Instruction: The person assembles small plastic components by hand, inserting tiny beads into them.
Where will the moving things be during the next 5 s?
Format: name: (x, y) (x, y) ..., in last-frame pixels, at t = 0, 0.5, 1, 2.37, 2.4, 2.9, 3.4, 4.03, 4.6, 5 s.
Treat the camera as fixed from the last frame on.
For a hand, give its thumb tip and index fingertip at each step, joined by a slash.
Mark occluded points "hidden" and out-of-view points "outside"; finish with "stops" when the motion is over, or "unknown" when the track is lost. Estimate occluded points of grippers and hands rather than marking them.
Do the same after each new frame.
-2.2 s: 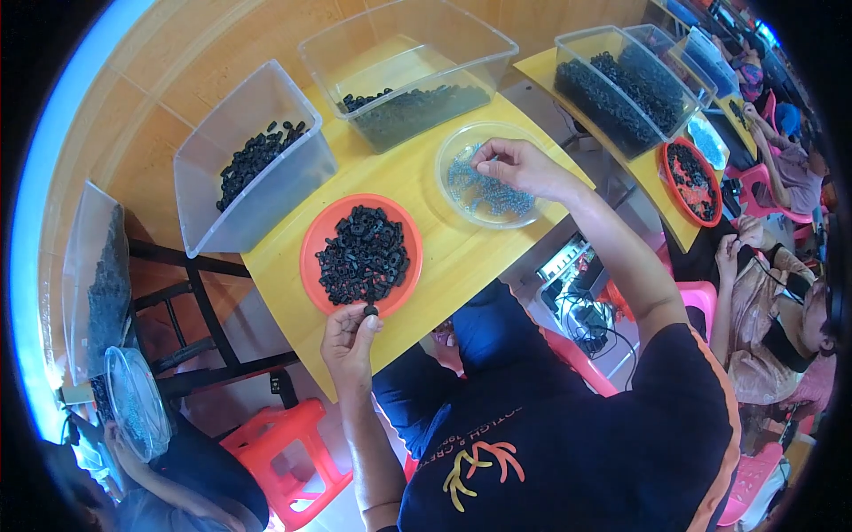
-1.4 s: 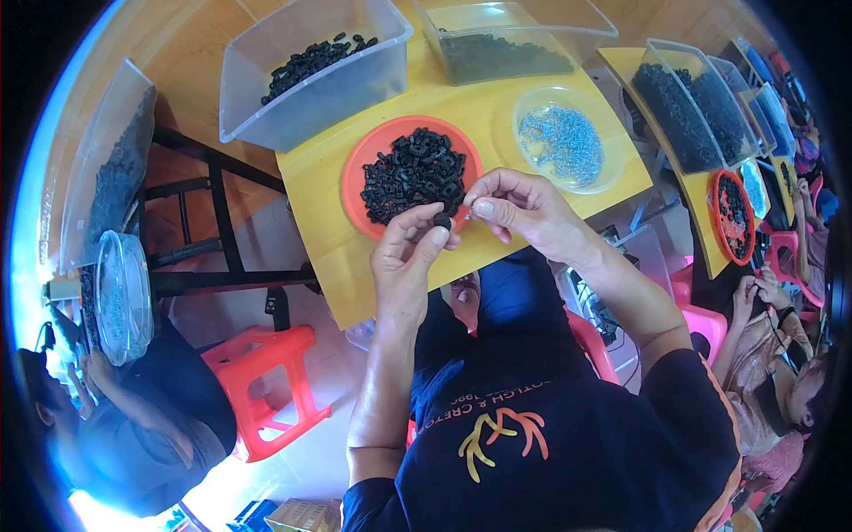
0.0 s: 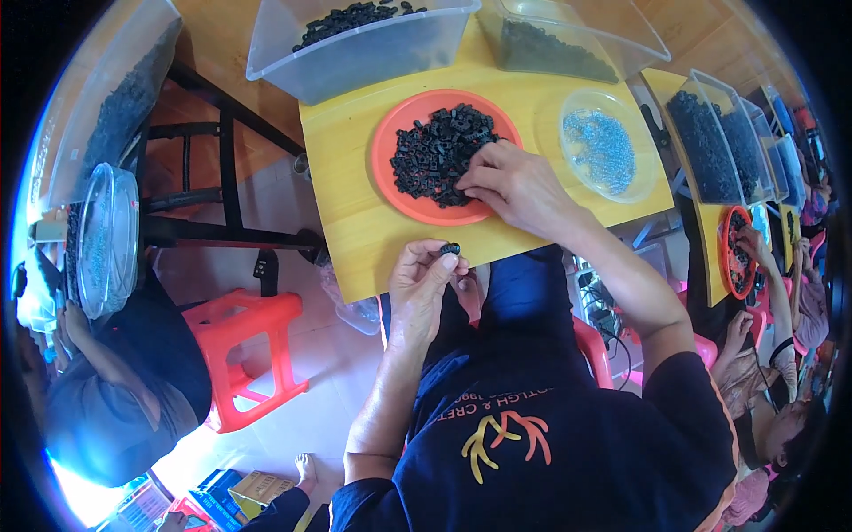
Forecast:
small black plastic housing: (450, 249) (445, 246) (430, 232) (457, 223) (457, 223) (469, 245) (469, 248) (481, 276) (467, 251) (458, 239)
small black plastic insert: hidden hidden (444, 198) (467, 215) (467, 215) (477, 243) hidden hidden hidden hidden
left hand: (447, 258)/(442, 245) (444, 255)/(438, 240) (429, 242)/(424, 223) (453, 236)/(447, 214) (454, 236)/(449, 214) (464, 252)/(459, 234) (468, 255)/(462, 242) (484, 282)/(480, 268) (471, 262)/(462, 245) (461, 246)/(455, 233)
right hand: (478, 191)/(470, 183) (450, 207)/(438, 201) (454, 202)/(443, 198) (485, 205)/(464, 205) (484, 205)/(464, 205) (485, 244)/(486, 230) (483, 252)/(488, 248) (496, 288)/(515, 277) (485, 254)/(496, 260) (475, 245)/(491, 246)

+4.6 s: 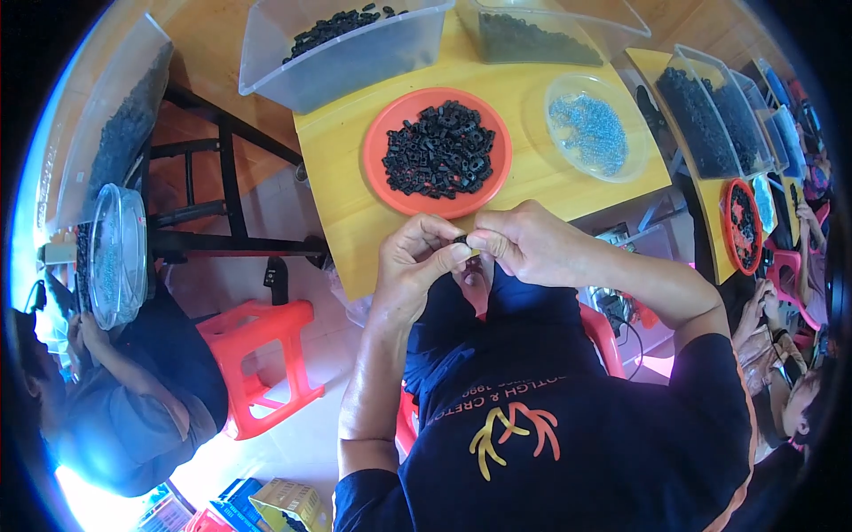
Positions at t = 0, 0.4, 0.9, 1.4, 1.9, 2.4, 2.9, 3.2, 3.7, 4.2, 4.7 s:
small black plastic housing: (461, 241) (452, 229) (442, 216) (457, 222) (462, 226) (460, 220) (462, 214) (350, 91) hidden hidden hidden
left hand: (465, 251)/(456, 235) (455, 236)/(449, 224) (443, 225)/(435, 211) (447, 230)/(446, 211) (462, 235)/(458, 222) (462, 227)/(454, 204) (463, 225)/(464, 193) (365, 96)/(358, 78) (426, 159)/(426, 149) (464, 190)/(462, 176) (461, 187)/(466, 176)
right hand: (478, 241)/(490, 247) (469, 234)/(486, 235) (455, 207)/(472, 238) (474, 225)/(484, 237) (477, 237)/(495, 237) (477, 207)/(442, 221) (479, 198)/(439, 208) (515, 167)/(484, 178) (545, 194)/(531, 202) (550, 211)/(542, 211) (603, 142)/(601, 133)

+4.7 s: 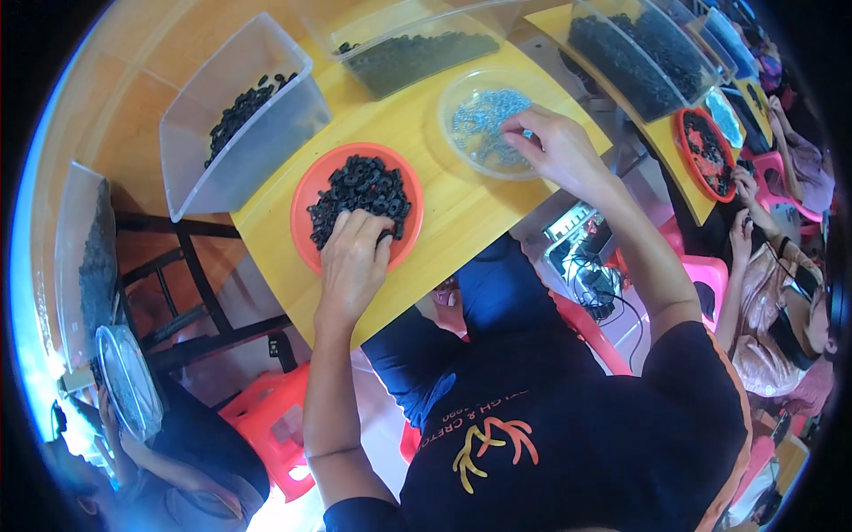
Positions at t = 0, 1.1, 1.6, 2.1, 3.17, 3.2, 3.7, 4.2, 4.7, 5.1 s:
small black plastic housing: hidden (387, 259) (385, 259) (385, 261) (393, 301) (391, 301) (372, 293) (372, 286) (367, 270) (369, 266)
small black plastic insert: hidden hidden hidden hidden hidden hidden (369, 243) (366, 262) stops
left hand: (386, 239)/(386, 227) (386, 267)/(380, 252) (385, 266)/(378, 251) (387, 271)/(381, 254) (400, 311)/(393, 300) (395, 311)/(389, 300) (374, 301)/(367, 289) (377, 293)/(363, 279) (370, 280)/(361, 267) (368, 276)/(364, 262)
right hand: (513, 137)/(510, 128) (507, 139)/(511, 135) (486, 149)/(484, 143) (467, 157)/(471, 147) (395, 249)/(396, 239) (392, 245)/(392, 235) (377, 249)/(377, 240) (375, 269)/(380, 266) (381, 264)/(365, 253) (371, 256)/(367, 254)

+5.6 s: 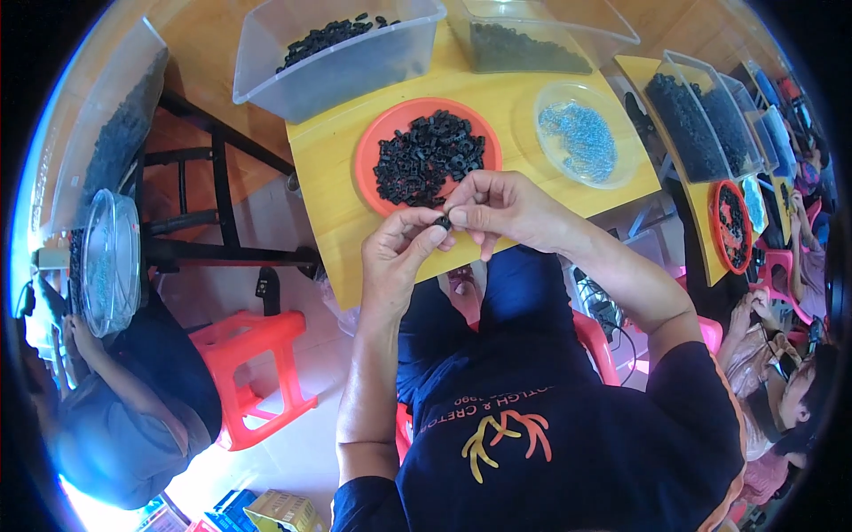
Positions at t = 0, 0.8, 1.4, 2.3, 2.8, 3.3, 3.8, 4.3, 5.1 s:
small black plastic housing: (442, 222) (448, 221) (455, 221) (461, 231) (289, 29) hidden hidden hidden hidden
wide clear plastic bin of black parts: (537, 33) (537, 33) (537, 33) (537, 33) (537, 33) (537, 33) (537, 33) outside outside
left hand: (439, 228)/(439, 216) (447, 227)/(447, 215) (457, 231)/(458, 220) (459, 240)/(465, 210) (293, 37)/(275, 23) (387, 152)/(387, 129) (474, 62)/(452, 63) (527, 16)/(503, 10) (525, 22)/outside
right hand: (457, 213)/(453, 215) (468, 221)/(479, 220) (466, 227)/(488, 233) (480, 217)/(446, 221) (537, 136)/(512, 133) (607, 28)/(584, 56) (576, 31)/(567, 35) (625, 29)/(615, 34) (642, 31)/(634, 34)

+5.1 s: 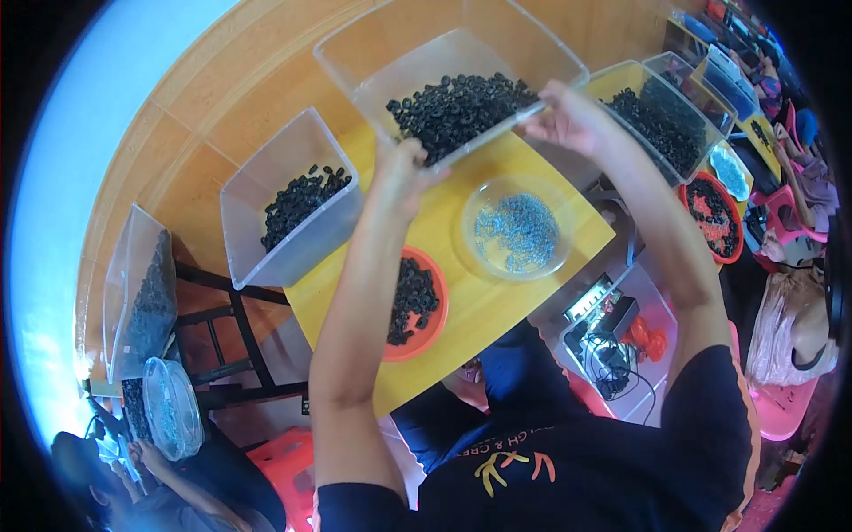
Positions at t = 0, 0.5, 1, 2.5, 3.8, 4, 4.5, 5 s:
wide clear plastic bin of black parts: (453, 82) (454, 141) (338, 423) (333, 488) (349, 454) (341, 466) (339, 484) (335, 482)
handful of black plastic parts: hidden hidden hidden hidden (375, 253) (409, 226) hidden hidden
left hand: (426, 153)/(401, 122) (356, 134)/(314, 114) (182, 389)/(161, 334) (209, 475)/(177, 445) (225, 471)/(203, 433) (223, 466)/(200, 423) (224, 472)/(195, 441) (222, 467)/(195, 435)
right hand: (540, 90)/(537, 95) (589, 130)/(576, 137) (519, 310)/(493, 273) (404, 471)/(379, 444) (346, 224)/(339, 235) (384, 204)/(383, 212) (349, 470)/(341, 462) (417, 484)/(409, 473)

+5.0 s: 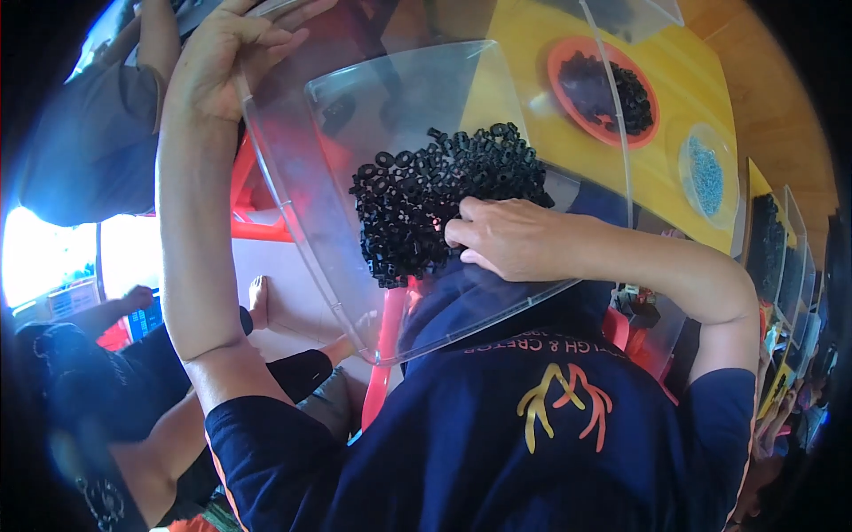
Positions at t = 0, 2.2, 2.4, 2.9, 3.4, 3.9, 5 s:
wide clear plastic bin of black parts: (433, 166) (442, 167) (453, 159) (448, 157) (439, 159) (449, 160) (446, 159)
handful of black plastic parts: (457, 239) (689, 39) (682, 53) hidden hidden hidden hidden
few black plastic rings: hidden hidden hidden hidden hidden (487, 135) (435, 129)
left hand: (283, 28)/outside (271, 32)/outside (281, 28)/outside (264, 41)/outside (263, 38)/outside (292, 28)/outside (289, 15)/outside
right hand: (469, 262)/(466, 242) outside (688, 37)/(674, 35) (608, 52)/(608, 59) (471, 179)/(467, 160) (475, 114)/(463, 118) (422, 127)/(436, 138)

